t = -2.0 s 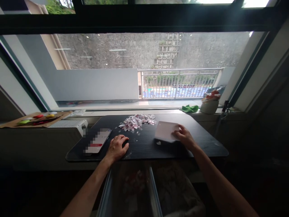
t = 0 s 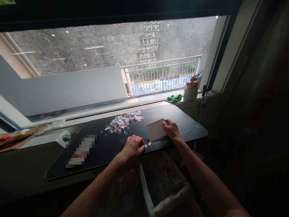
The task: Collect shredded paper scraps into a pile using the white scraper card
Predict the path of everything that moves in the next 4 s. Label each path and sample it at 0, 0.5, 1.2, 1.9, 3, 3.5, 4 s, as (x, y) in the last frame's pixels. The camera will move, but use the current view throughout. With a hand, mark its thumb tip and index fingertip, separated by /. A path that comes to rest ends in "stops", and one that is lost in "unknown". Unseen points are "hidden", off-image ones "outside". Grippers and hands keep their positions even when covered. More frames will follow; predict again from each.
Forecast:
white scraper card: (156, 130) (157, 130) (151, 131) (154, 135) (157, 132) (150, 134) (136, 126)
left hand: (145, 146)/(143, 148) (141, 142)/(143, 142) (111, 142)/(112, 141) (112, 143)/(114, 142) stops
right hand: (164, 122)/(162, 122) (164, 122)/(162, 121) (159, 125)/(157, 125) (159, 126)/(158, 127) (164, 123)/(162, 125) (157, 132)/(158, 130) (140, 124)/(141, 122)

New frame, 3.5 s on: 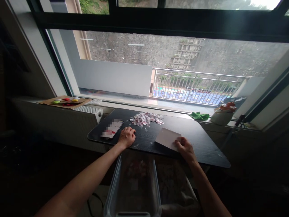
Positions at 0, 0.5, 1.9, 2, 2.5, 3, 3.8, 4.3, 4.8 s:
white scraper card: (168, 139) (157, 126) (157, 136) (164, 138) (173, 138) (156, 137) (149, 137) (150, 140) (171, 137)
right hand: (176, 140)/(176, 138) (162, 126)/(162, 125) (166, 137)/(165, 135) (173, 139)/(172, 137) (181, 141)/(180, 139) (164, 139)/(164, 136) (157, 138)/(157, 136) (157, 140)/(157, 138) (178, 140)/(178, 137)

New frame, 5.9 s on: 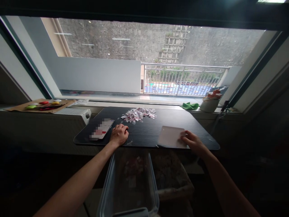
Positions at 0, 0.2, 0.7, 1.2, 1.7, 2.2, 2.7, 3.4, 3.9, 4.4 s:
white scraper card: (172, 137) (171, 140) (163, 134) (163, 134) (163, 134) (163, 134) (163, 134) (161, 134) (154, 123) (147, 119)
clear plastic bin: (130, 183) (130, 183) (130, 183) (129, 179) (133, 182) (117, 189) (123, 164) stops
fabric-lined basket: (172, 176) (172, 176) (172, 176) (170, 175) (177, 184) (162, 182) (157, 166) stops
left hand: (127, 131)/(128, 129) (127, 131)/(128, 130) (125, 145)/(127, 142) (125, 166)/(128, 160) (129, 170)/(132, 169) (113, 179)/(117, 176) (121, 167)/(126, 164) (130, 131)/(131, 129) (129, 134)/(130, 130) (126, 134)/(128, 132)
right hand: (181, 138)/(180, 136) (180, 140)/(178, 137) (183, 149)/(181, 148) (185, 167)/(184, 169) (189, 182)/(192, 183) (175, 178)/(175, 186) (177, 159)/(180, 163) (163, 140)/(162, 130) (160, 123)/(157, 122) (151, 118)/(148, 118)

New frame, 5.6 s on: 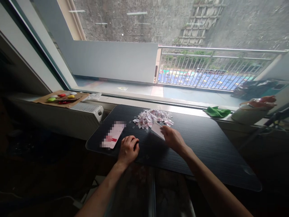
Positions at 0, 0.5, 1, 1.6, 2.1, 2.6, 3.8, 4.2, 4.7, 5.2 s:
white scraper card: (158, 130) (163, 141) (162, 145) (163, 146) (163, 145) (163, 145) (166, 149) (160, 158) (157, 143) (153, 147)
clear plastic bin: (132, 194) (132, 194) (120, 206) (121, 207) (120, 205) (116, 205) stops
fabric-lined basket: (173, 195) (173, 195) (173, 195) (173, 195) (164, 212) outside (172, 210) (173, 212) (171, 211) (170, 211)
left hand: (137, 144)/(139, 142) (147, 171)/(147, 175) (144, 190)/(145, 182) (149, 193)/(147, 189) (149, 189)/(147, 187) (153, 184)/(152, 184) (149, 202)/(147, 180) (152, 204)/(148, 178) (149, 204)/(147, 183) (148, 204)/(147, 185)
right hand: (164, 133)/(159, 131) (168, 138)/(165, 132) (168, 145)/(167, 136) (168, 143)/(168, 139) (169, 180)/(174, 182) (191, 197)/(190, 200) (172, 144)/(170, 141) (165, 148)/(161, 147) (164, 139)/(161, 135) (157, 141)/(155, 137)

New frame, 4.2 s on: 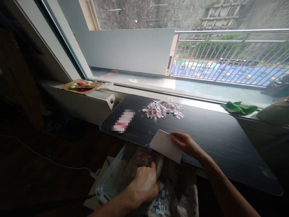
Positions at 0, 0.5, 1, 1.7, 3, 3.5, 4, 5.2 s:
white scraper card: (166, 146) (164, 132) (160, 135) (165, 127) (161, 129) (164, 133) (181, 147) (173, 138)
left hand: (154, 184)/(153, 163) (152, 183)/(152, 166) (151, 183)/(151, 168) (150, 186)/(151, 171) (151, 183)/(150, 166) (151, 184)/(150, 169) (148, 182)/(148, 169) (149, 179)/(149, 167)
right hand: (172, 138)/(168, 137) (172, 129)/(169, 126) (164, 130)/(162, 127) (172, 126)/(170, 120) (169, 129)/(163, 123) (172, 133)/(167, 127) (188, 142)/(182, 136) (181, 136)/(177, 130)

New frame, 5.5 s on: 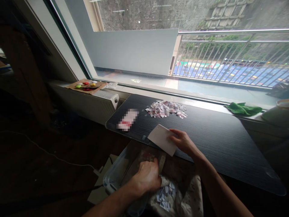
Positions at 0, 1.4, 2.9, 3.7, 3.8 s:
white scraper card: (163, 139) (168, 116) (160, 143) (176, 125) (175, 126)
fabric-lined basket: (176, 187) (170, 175) (178, 185) stops
left hand: (156, 179)/(156, 165) (149, 176)/(149, 159) (156, 181)/(156, 160) (155, 179)/(155, 161) (154, 179)/(154, 160)
right hand: (171, 137)/(166, 132) (174, 114)/(170, 111) (169, 139)/(163, 135) (184, 124)/(179, 120) (184, 125)/(178, 121)

